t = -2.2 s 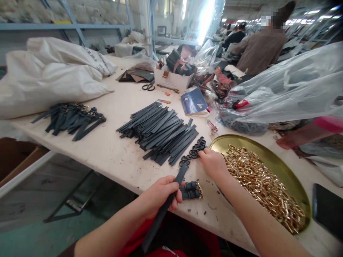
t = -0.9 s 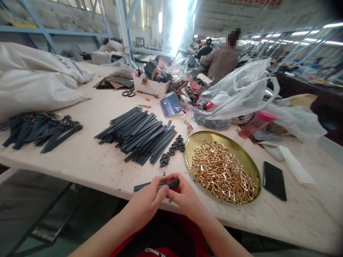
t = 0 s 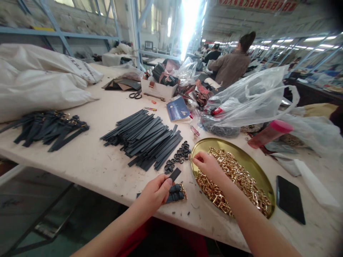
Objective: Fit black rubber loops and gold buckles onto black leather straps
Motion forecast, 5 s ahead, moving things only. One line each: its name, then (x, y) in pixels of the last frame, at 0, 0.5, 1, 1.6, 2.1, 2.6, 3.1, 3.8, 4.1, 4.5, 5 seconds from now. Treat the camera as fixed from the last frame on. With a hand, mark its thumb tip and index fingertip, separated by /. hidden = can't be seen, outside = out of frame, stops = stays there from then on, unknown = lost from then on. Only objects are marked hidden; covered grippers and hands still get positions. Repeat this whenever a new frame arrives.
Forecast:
black leather strap: (167, 183) (154, 219) (161, 197) (167, 204) (168, 211) (165, 196) (165, 189) (164, 194) (164, 205) (164, 205) (166, 202)
gold buckle: (190, 158) (171, 187) (179, 192) (168, 202) (170, 208) (164, 194) (164, 196) (166, 198) (166, 199) stops
black rubber loop: hidden hidden (182, 175) (182, 175) (182, 175) (182, 175) (182, 175) (179, 188) (175, 198) (174, 197) (172, 203)
left hand: (174, 178)/(172, 188) (171, 187)/(166, 194) (166, 194)/(166, 207) (172, 205)/(172, 212) (171, 213)/(168, 219) (171, 198)/(172, 196) (170, 188)/(169, 194) (168, 192)/(169, 195) (170, 204)/(169, 210) (169, 205)/(173, 201) (167, 202)/(164, 199)
right hand: (194, 159)/(194, 163) (174, 194)/(176, 198) (180, 193)/(180, 188) (177, 198)/(175, 205) (174, 209)/(175, 208) (183, 175)/(180, 177) (184, 176)/(183, 174) (181, 186)/(179, 189) (179, 197)/(179, 195) (176, 196)/(174, 193) (177, 196)/(171, 197)

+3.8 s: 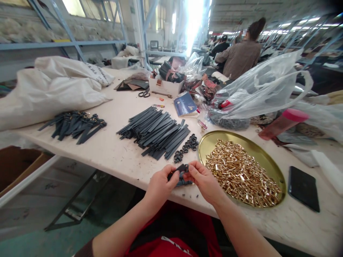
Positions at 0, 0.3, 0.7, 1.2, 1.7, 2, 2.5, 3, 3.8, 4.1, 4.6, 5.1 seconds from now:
black leather strap: (174, 173) (174, 181) (174, 182) (176, 181) (178, 189) (179, 192) (182, 199) (177, 182) (110, 143) (91, 133) stops
bunch of black straps with gold buckles: (181, 181) (181, 181) (181, 181) (181, 181) (181, 181) (181, 181) (181, 181) (178, 176) (109, 140) (89, 129) stops
gold buckle: (175, 178) (176, 179) (178, 179) (178, 180) (190, 181) (193, 189) (196, 194) hidden hidden hidden hidden hidden
black rubber loop: (186, 168) (184, 176) (183, 176) (181, 181) (184, 189) (184, 191) (186, 198) (184, 182) hidden hidden hidden hidden
left hand: (178, 173)/(178, 176) (179, 183)/(179, 188) (178, 184)/(182, 181) (177, 182)/(174, 181) (183, 191)/(181, 191) (182, 197)/(182, 193) (185, 202)/(187, 199) (179, 183)/(178, 178) unknown
right hand: (188, 167)/(187, 171) (187, 176)/(187, 176) (184, 176)/(182, 174) (185, 176)/(180, 178) (186, 183)/(188, 189) (187, 188)/(185, 188) (189, 193)/(184, 195) (188, 173)/(185, 168) (186, 177)/(185, 170) (186, 178)/(183, 171) (190, 172)/(187, 167) (190, 158)/(187, 157)

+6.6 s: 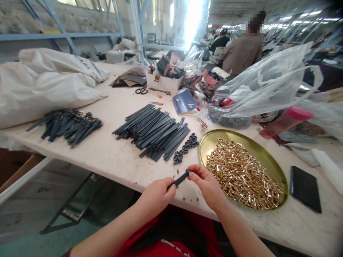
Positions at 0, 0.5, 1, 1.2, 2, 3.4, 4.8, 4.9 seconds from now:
black leather strap: (175, 184) (178, 184) (181, 178) (179, 173) (182, 172) (181, 185) stops
black rubber loop: (188, 172) (185, 180) (183, 175) hidden hidden hidden hidden hidden
gold buckle: hidden hidden hidden hidden (193, 177) (188, 177) (181, 188) (180, 188)
left hand: (175, 186)/(178, 192) (176, 181)/(175, 191) (183, 179)/(180, 169) (179, 172)/(181, 171) (190, 174)/(189, 176) (184, 187)/(183, 193) (185, 190)/(182, 197) (182, 189)/(180, 197)
right hand: (190, 173)/(189, 169) (186, 181)/(185, 175) (182, 177)/(184, 168) (187, 169)/(187, 161) (192, 168)/(192, 177) (190, 176)/(187, 175) (187, 185)/(185, 188) (184, 188)/(182, 187)

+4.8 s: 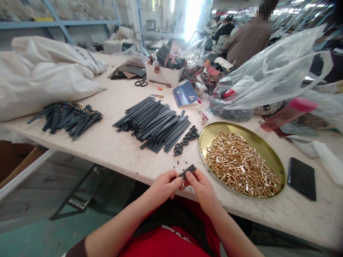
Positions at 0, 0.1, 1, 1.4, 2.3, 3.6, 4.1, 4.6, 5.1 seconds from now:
black leather strap: (183, 176) (182, 175) (183, 175) (183, 175) (175, 162) (179, 175) (175, 171) (180, 174) (181, 188)
gold buckle: (181, 176) (179, 176) (183, 179) (181, 178) hidden (180, 176) (181, 170) (194, 170) (196, 187)
black rubber loop: hidden hidden hidden hidden (188, 136) (185, 172) (182, 175) (184, 174) hidden
left hand: (184, 178)/(181, 185) (182, 178)/(179, 185) (184, 177)/(182, 185) (183, 177)/(182, 185) (178, 164)/(177, 169) (177, 176)/(179, 168) (178, 173)/(174, 172) (182, 179)/(181, 177) (185, 193)/(183, 189)
right hand: (186, 173)/(184, 177) (183, 176)/(181, 176) (185, 178)/(185, 177) (188, 174)/(186, 175) (191, 139)/(188, 140) (185, 172)/(185, 170) (183, 171)/(180, 175) (185, 171)/(187, 169) (185, 186)/(183, 188)

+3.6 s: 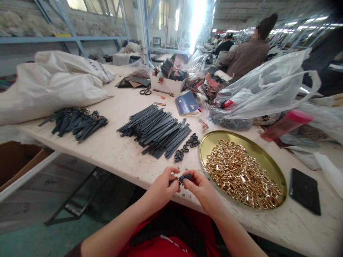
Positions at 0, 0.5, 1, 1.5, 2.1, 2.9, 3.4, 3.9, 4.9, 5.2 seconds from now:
black leather strap: (178, 180) (176, 178) (180, 181) (181, 194) (181, 196) (172, 180) (181, 177) stops
gold buckle: (180, 181) (181, 177) (193, 177) (195, 194) hidden hidden hidden (192, 175) stops
black leather strap: hidden hidden hidden hidden hidden hidden (176, 152) (165, 182) (178, 171) (182, 171)
left hand: (177, 182)/(179, 174) (178, 179)/(174, 177) (182, 184)/(181, 183) (184, 199)/(183, 195) (183, 199)/(181, 196) (173, 147)/(170, 145) (175, 158)/(175, 155) (175, 168)/(180, 172) (179, 171)/(178, 179) (183, 175)/(183, 171)
right hand: (185, 178)/(184, 176) (183, 176)/(180, 181) (185, 177)/(187, 175) (184, 192)/(182, 194) (185, 191)/(181, 191) (187, 170)/(185, 172) (191, 170)/(191, 160) (190, 154)/(187, 154) (189, 165)/(186, 160) (189, 171)/(189, 162)

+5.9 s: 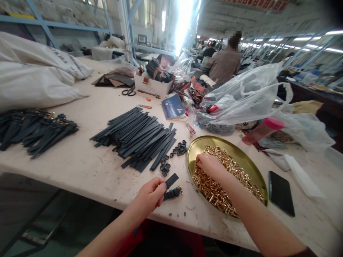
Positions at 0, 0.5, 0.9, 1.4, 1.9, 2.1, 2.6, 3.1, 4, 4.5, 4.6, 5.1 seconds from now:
black leather strap: (162, 189) (163, 190) (163, 194) (161, 202) (164, 201) (165, 203) (168, 206) (165, 211) (152, 186) (155, 192) (156, 195) (156, 196)
gold buckle: hidden (184, 168) (173, 187) (173, 202) (168, 199) (168, 198) (166, 207) (162, 210) hidden hidden hidden hidden
black rubber loop: hidden hidden hidden hidden hidden hidden hidden hidden (165, 174) (166, 187) stops
left hand: (168, 184)/(165, 192) (177, 182)/(174, 183) (172, 193)/(169, 197) (168, 204)/(166, 210) (168, 205)/(169, 213) (170, 207)/(170, 208) (168, 211)/(168, 216) (169, 219)/(160, 218) (154, 187)/(153, 190) (157, 194)/(159, 192) (159, 197)/(161, 195) (158, 197)/(159, 197)
right hand: (198, 162)/(198, 163) (185, 165)/(186, 171) (174, 188)/(175, 184) (172, 204)/(170, 183) (171, 196)/(169, 192) (171, 197)/(170, 197) (177, 200)/(174, 209) (167, 213)/(168, 216) (165, 177)/(163, 174) (165, 189)/(170, 188) (166, 189)/(172, 190) (169, 189)/(170, 190)

